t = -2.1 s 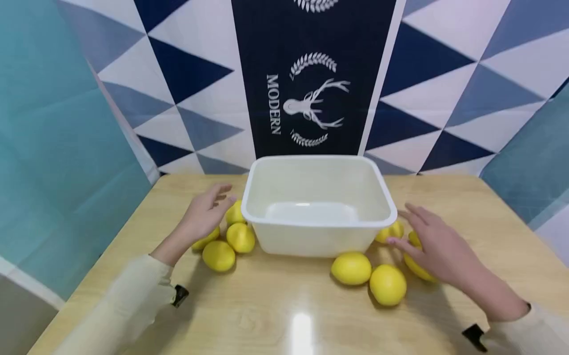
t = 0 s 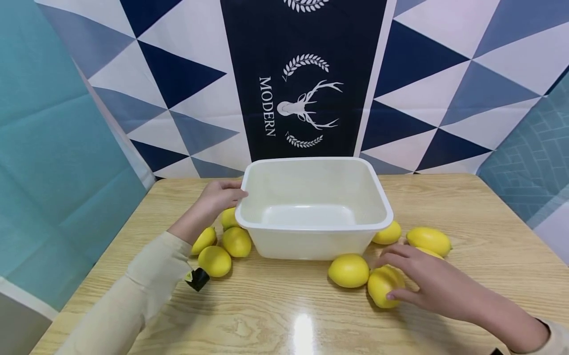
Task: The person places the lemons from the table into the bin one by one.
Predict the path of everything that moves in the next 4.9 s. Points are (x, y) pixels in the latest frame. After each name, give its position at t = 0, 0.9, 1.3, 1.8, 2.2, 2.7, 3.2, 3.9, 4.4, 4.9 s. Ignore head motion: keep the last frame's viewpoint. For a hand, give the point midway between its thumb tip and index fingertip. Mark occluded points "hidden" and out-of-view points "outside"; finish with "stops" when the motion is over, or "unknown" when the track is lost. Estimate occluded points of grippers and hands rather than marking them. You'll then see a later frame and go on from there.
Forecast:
yellow lemon: (386, 287) (386, 286) (386, 287) (385, 288) (392, 286) (392, 285) (398, 289) (400, 286) (399, 283) (392, 281)
right hand: (387, 284) (397, 293) (392, 297) (391, 299) (396, 294) (393, 293) (400, 295) (402, 293) (401, 292) (394, 289)

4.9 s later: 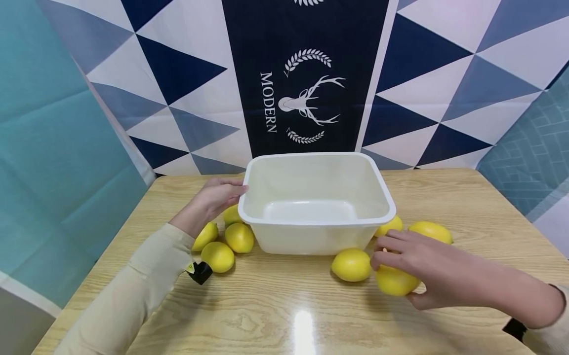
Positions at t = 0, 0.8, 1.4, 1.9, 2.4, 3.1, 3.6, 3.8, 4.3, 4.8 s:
yellow lemon: (397, 277) (388, 263) (386, 248) (379, 229) (375, 209) (368, 194) (363, 190) (360, 188) (350, 186) (346, 184)
right hand: (399, 285) (391, 274) (387, 259) (381, 239) (377, 221) (371, 203) (368, 199) (365, 197) (354, 194) (347, 190)

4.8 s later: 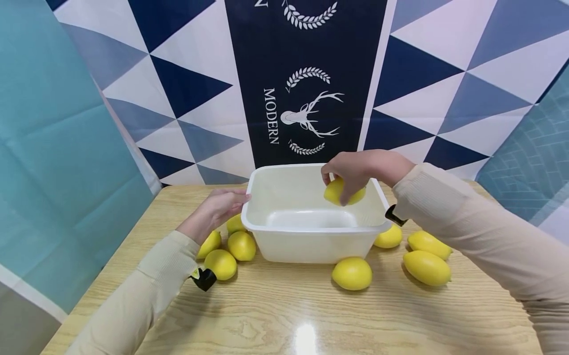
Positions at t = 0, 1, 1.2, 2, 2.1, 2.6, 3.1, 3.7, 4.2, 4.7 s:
yellow lemon: (344, 192) (347, 222) (347, 222) hidden hidden hidden hidden hidden hidden hidden
right hand: (345, 198) (342, 195) (343, 195) (345, 208) (344, 209) (340, 215) (335, 226) (345, 248) (348, 268) (352, 280)

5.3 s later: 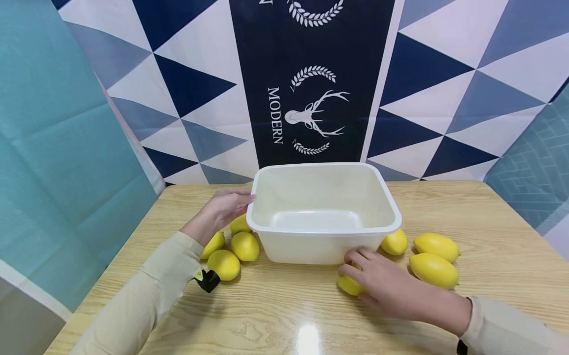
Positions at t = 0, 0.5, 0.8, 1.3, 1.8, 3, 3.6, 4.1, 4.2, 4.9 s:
yellow lemon: (355, 280) (361, 292) (363, 293) (366, 295) (373, 300) (366, 287) (367, 273) (367, 254) (366, 251) (356, 224)
right hand: (358, 287) (364, 300) (365, 303) (367, 304) (374, 308) (369, 296) (373, 281) (372, 263) (371, 261) (360, 234)

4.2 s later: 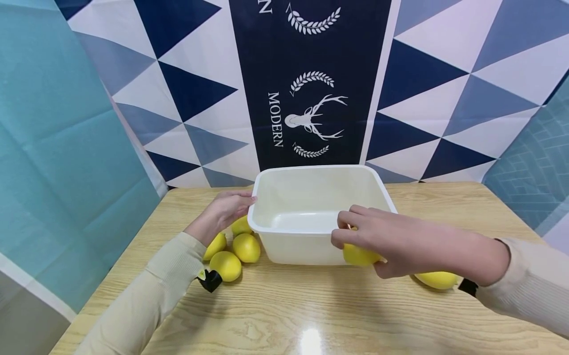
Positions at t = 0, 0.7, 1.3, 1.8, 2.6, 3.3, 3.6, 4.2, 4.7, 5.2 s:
yellow lemon: (363, 250) (353, 225) (350, 201) (347, 187) (340, 181) (346, 195) (349, 204) (333, 225) stops
right hand: (368, 260) (357, 234) (356, 213) (353, 196) (345, 189) (347, 202) (350, 205) (372, 187) (402, 188) (422, 210)

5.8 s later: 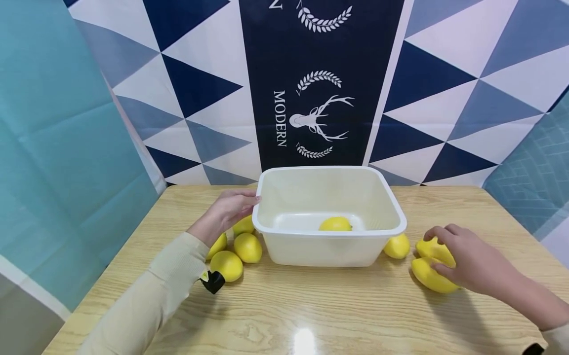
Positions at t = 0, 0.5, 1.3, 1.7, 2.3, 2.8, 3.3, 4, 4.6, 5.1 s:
long yellow lemon: (435, 275) (429, 272) (422, 280) (416, 291) (404, 298) (396, 290) (391, 279) (384, 257) (380, 239) (374, 220)
right hand: (438, 256) (434, 275) (424, 285) (418, 299) (406, 306) (398, 300) (392, 290) (386, 266) (380, 249) (376, 230)

